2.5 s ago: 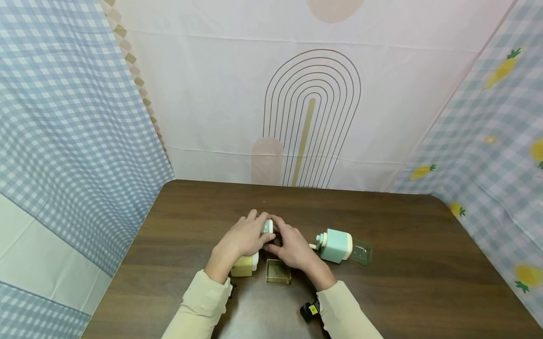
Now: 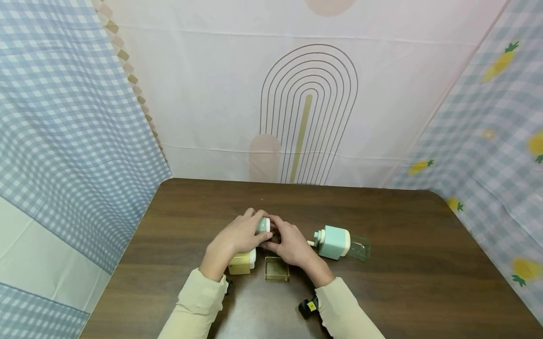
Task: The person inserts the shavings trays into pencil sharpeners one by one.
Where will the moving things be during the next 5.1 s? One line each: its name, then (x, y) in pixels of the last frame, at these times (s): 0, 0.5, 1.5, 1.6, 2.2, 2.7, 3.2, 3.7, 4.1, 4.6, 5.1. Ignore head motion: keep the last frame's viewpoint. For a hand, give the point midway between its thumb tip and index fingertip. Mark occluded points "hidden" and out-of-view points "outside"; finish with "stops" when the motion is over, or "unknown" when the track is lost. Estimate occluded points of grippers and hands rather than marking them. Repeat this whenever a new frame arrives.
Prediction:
yellow pencil sharpener: (242, 262) (242, 262) (242, 262) (242, 262) (242, 262) (244, 262) (250, 259) (254, 259) stops
amber transparent shavings tray: (277, 269) (277, 269) (277, 269) (277, 269) (277, 269) (277, 269) (275, 268) (272, 266) (272, 263) stops
left hand: (272, 225) (270, 218) (261, 222) (261, 224) (258, 248) (255, 260) (261, 260) (264, 263) stops
right hand: (265, 228) (265, 228) (267, 226) (268, 226) (275, 225) (276, 255) (281, 267) (278, 264) (274, 262) (273, 261) (272, 256)

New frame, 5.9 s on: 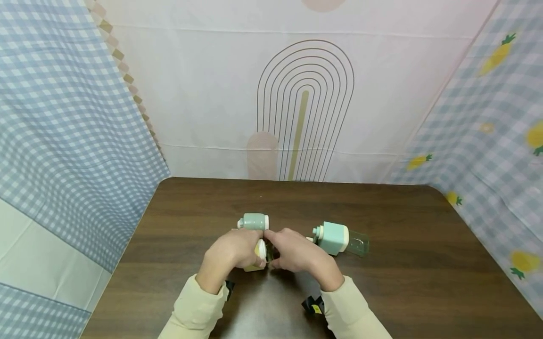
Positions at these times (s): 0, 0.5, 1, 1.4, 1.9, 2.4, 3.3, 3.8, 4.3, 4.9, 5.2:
left hand: (265, 257) (263, 257) (263, 258) (263, 258) (264, 255) (268, 252) (257, 225) (259, 223) (274, 238) (268, 257) (266, 257)

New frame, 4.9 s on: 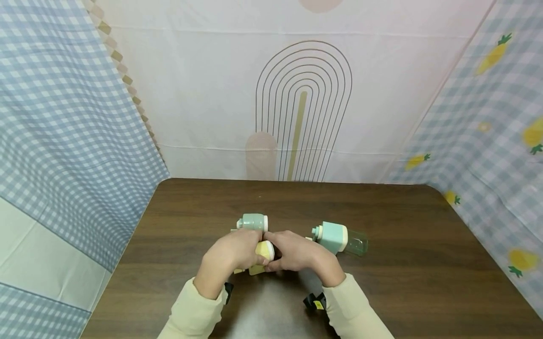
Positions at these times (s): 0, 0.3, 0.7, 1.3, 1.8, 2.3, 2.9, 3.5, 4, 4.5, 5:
yellow pencil sharpener: (263, 254) (263, 254) (263, 254) (263, 255) (262, 256) (262, 257) (260, 261) (252, 257) stops
left hand: (267, 257) (265, 257) (265, 257) (265, 257) (265, 257) (263, 258) (273, 251) (294, 211) (324, 225) (349, 231) (345, 233)
right hand: (266, 258) (263, 259) (263, 259) (264, 260) (267, 259) (269, 258) (279, 248) (310, 213) (338, 221) (358, 230) (356, 243)

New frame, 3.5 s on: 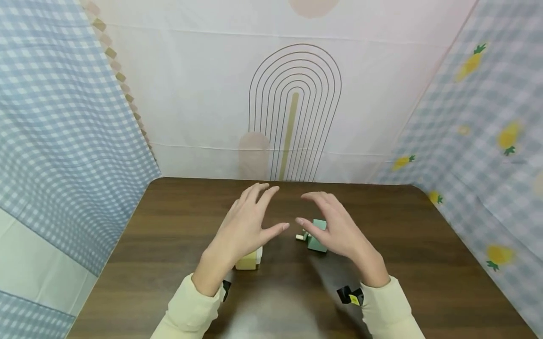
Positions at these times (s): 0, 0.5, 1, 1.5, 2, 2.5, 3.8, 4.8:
mint blue pencil sharpener: (317, 236) (317, 236) (328, 233) stops
left hand: (286, 207) (315, 221) (339, 228) (335, 230) stops
right hand: (302, 209) (329, 218) (347, 227) (345, 239) (340, 241) (336, 240) (330, 236) (327, 237)

